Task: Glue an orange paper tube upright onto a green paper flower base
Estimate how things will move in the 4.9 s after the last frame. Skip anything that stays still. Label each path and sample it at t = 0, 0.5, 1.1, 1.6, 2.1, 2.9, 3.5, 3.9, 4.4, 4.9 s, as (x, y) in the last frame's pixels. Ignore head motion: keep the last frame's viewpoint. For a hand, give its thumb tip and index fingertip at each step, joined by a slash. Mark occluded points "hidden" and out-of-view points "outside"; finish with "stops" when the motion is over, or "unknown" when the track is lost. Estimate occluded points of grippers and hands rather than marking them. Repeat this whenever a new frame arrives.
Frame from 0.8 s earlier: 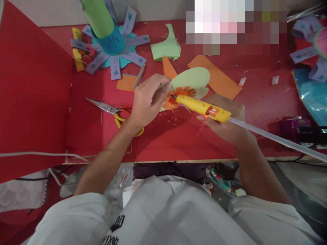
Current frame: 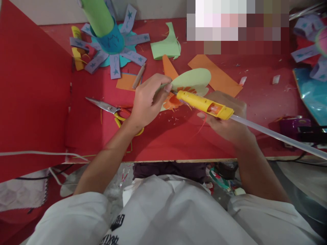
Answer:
yellow hot glue gun: (205, 105) (208, 104) (261, 81) (245, 85) (230, 93) (212, 102) (213, 103) (217, 108) (208, 104) (206, 104)
orange paper tube with green flower base: (179, 92) (179, 91) (170, 72) stops
left hand: (171, 88)/(170, 91) (167, 85)/(170, 87) (138, 59)/(141, 69) (137, 58)/(140, 67) (138, 58)/(142, 69) (140, 60)/(143, 71) (140, 60)/(142, 69) (139, 60)/(143, 70) (139, 60)/(142, 71) (137, 58)/(141, 70)
right hand: (194, 114)/(199, 110) (197, 113)/(202, 110) (241, 94)/(224, 97) (226, 98)/(216, 98) unknown

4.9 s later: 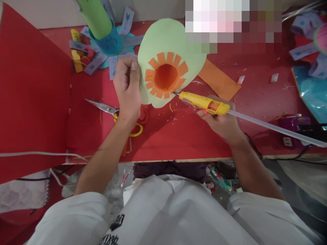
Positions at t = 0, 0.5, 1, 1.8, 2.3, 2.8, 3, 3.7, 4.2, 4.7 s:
yellow hot glue gun: (203, 103) (213, 102) (206, 104) (224, 108) (257, 94) stops
orange paper tube with green flower base: (167, 73) (166, 72) (168, 73) (168, 74) (170, 75) (170, 77) (169, 86) (170, 78) (166, 81) (167, 76)
left hand: (134, 59)/(139, 71) (131, 59)/(137, 69) (135, 60)/(142, 70) (135, 64)/(140, 71) (136, 60)/(144, 72) (139, 62)/(144, 73) (143, 64)/(149, 70) (161, 86)/(141, 42) (154, 72)/(141, 45) (124, 56)/(132, 53)
right hand: (195, 110)/(196, 111) (202, 109)/(201, 112) (197, 111)/(196, 112) (212, 115)/(211, 117) (245, 110)/(252, 98) (236, 75)/(232, 54) (189, 75)/(195, 78) (191, 76)/(192, 85) (186, 84)/(189, 93) (191, 78)/(191, 88)

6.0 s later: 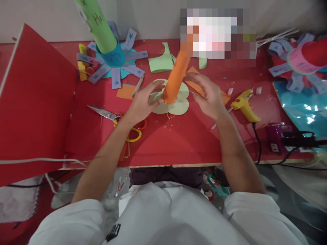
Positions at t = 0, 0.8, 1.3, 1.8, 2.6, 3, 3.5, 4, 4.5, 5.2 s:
left hand: (166, 99)/(165, 83) (162, 105)/(162, 87) (162, 107)/(162, 88) (165, 107)/(160, 88) (163, 106)/(160, 88) (162, 107)/(161, 87) (163, 106)/(160, 88) (163, 107)/(160, 88) (164, 106)/(160, 88) (165, 108)/(163, 88)
right hand: (190, 90)/(183, 74) (169, 102)/(175, 77) (169, 104)/(174, 85) (168, 97)/(175, 70) (175, 99)/(179, 79) (169, 105)/(170, 78) (197, 83)/(196, 65) (174, 99)/(169, 78) (189, 90)/(181, 86) (171, 106)/(173, 88)

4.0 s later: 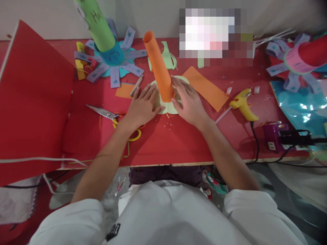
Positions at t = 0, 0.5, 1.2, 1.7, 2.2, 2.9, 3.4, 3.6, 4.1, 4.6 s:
right hand: (174, 99)/(168, 77) (189, 89)/(181, 85) (170, 105)/(173, 87) stops

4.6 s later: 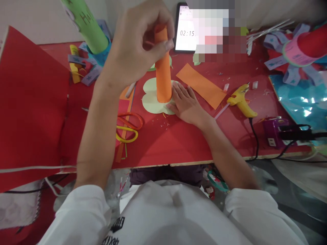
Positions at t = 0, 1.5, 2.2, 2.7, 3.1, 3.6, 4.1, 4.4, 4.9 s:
left hand: (167, 56)/(172, 39) (176, 51)/(178, 48) (170, 54)/(176, 47) (166, 26)/(175, 5) (175, 47)/(193, 37) (169, 50)/(181, 46) (166, 51)/(175, 46) (169, 50)/(178, 47) (167, 52)/(177, 46)
right hand: (167, 104)/(169, 87) (178, 105)/(170, 106) (177, 106)/(171, 108) (177, 106)/(170, 108) (177, 105)/(170, 107) (179, 100)/(171, 102) (179, 101)/(173, 103) (179, 102)/(173, 105) (179, 101)/(174, 107)

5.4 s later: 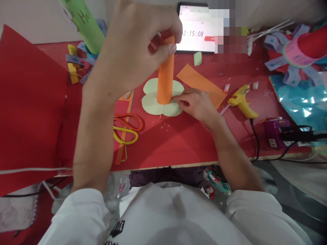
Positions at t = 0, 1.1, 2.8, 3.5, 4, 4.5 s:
orange paper tube with green flower base: (164, 96) (171, 88) hidden (160, 97) (161, 96) (161, 92)
left hand: (169, 46)/(184, 46) (169, 45)/(183, 4) unknown
right hand: (181, 100)/(172, 100) (187, 86)/(183, 79) (188, 98)/(172, 88) (198, 91)/(184, 84) (192, 91)/(181, 90) (193, 88)/(182, 89)

